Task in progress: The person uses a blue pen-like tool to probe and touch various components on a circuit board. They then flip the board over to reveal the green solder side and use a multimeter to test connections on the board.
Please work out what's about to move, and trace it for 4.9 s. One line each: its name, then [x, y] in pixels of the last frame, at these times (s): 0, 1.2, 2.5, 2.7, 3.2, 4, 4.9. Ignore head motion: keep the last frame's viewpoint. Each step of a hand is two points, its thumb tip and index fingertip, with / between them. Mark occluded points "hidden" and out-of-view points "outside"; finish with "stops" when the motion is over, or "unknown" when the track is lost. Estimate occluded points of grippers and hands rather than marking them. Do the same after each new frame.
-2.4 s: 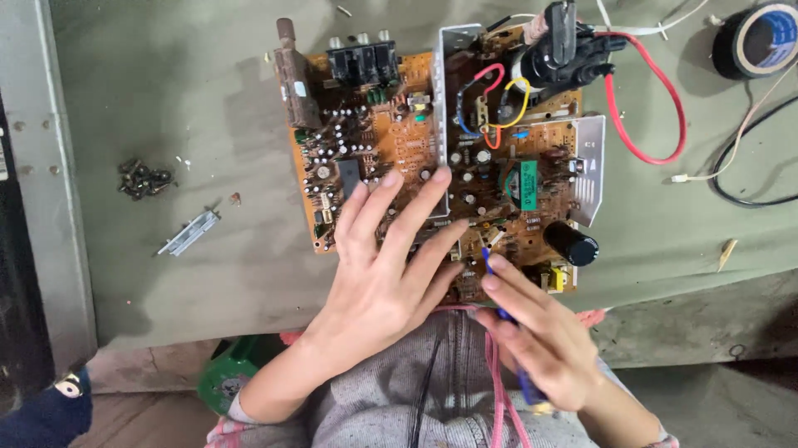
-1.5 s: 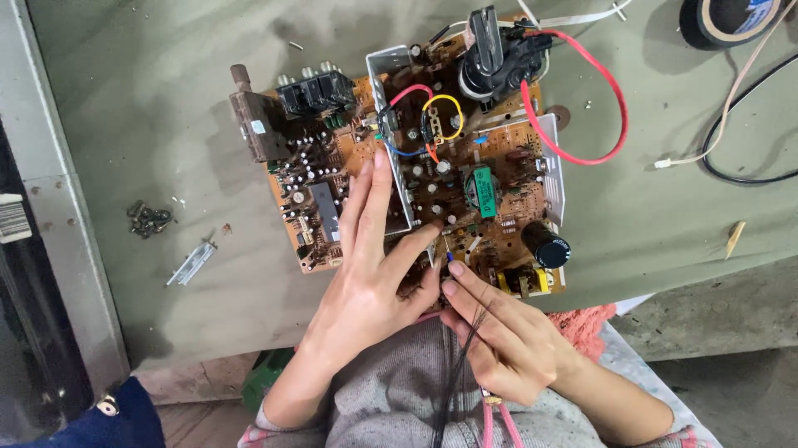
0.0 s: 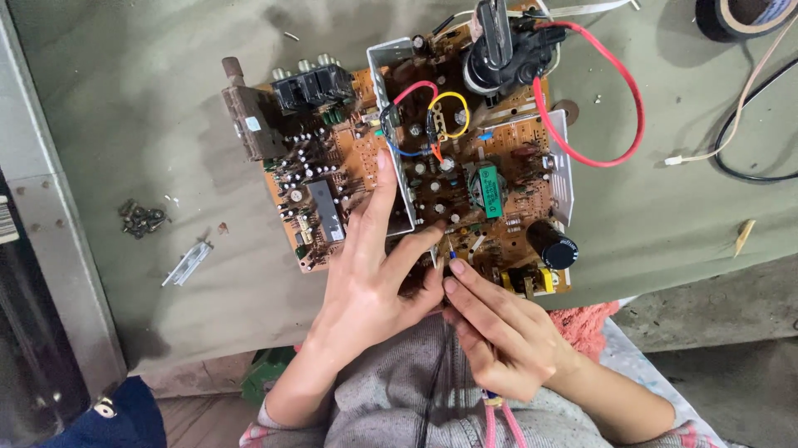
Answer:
circuit board with green solder side: [418, 172] [400, 220] outside outside [160, 116] [355, 151] [350, 157]
blue pen-like tester screwdriver: [469, 317] [633, 119] stops
left hand: [433, 256]/[436, 232] [384, 332]/[426, 318] unknown
right hand: [461, 321]/[482, 338] [493, 331]/[475, 294] [472, 118]/[524, 77] [423, 101]/[410, 60] [423, 129]/outside [438, 71]/[459, 18] outside

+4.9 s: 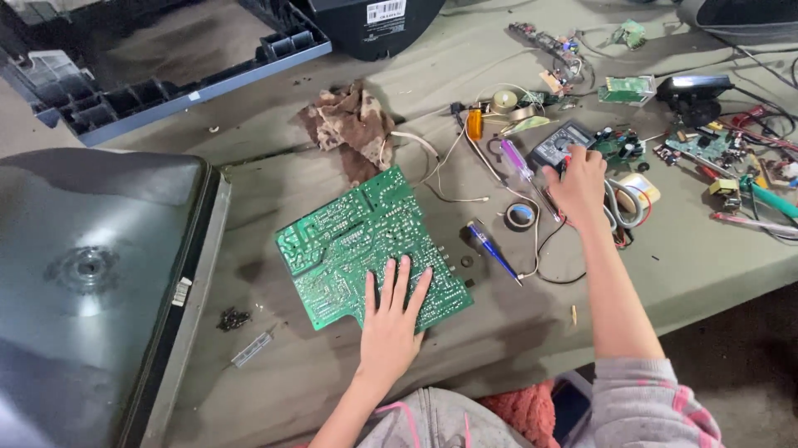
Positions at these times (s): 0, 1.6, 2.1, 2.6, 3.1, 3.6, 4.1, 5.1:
black digital multimeter: [562, 148] hidden hidden hidden [496, 259] [486, 250] stops
roll of black electrical tape: [520, 217] [520, 217] [520, 217] [513, 192] [525, 162] [510, 174] stops
black test probe with lead: hidden hidden hidden hidden hidden [384, 368] [454, 351] [454, 351]
left hand: [422, 331]/[430, 271] [572, 218]/[547, 151] [517, 171]/[524, 180] [518, 212]/[527, 203] [576, 117]/[589, 95] [368, 377]/[397, 343] [329, 206]/[337, 207] [310, 294]/[277, 280]

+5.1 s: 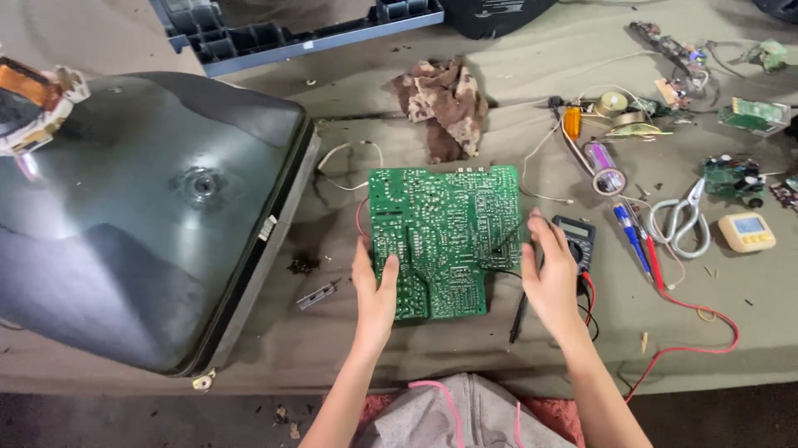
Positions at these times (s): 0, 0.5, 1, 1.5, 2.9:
black digital multimeter: [574, 246] [574, 246] [582, 248] [551, 263] [562, 267]
left hand: [394, 258]/[360, 238] [507, 321]/[515, 282] [557, 283]/[570, 243] [543, 302]/[548, 284] [563, 309]/[554, 286]
right hand: [527, 246]/[529, 224] [577, 325]/[545, 327] [584, 259]/[591, 251] [548, 267]/[563, 273] [659, 280]/[666, 283]

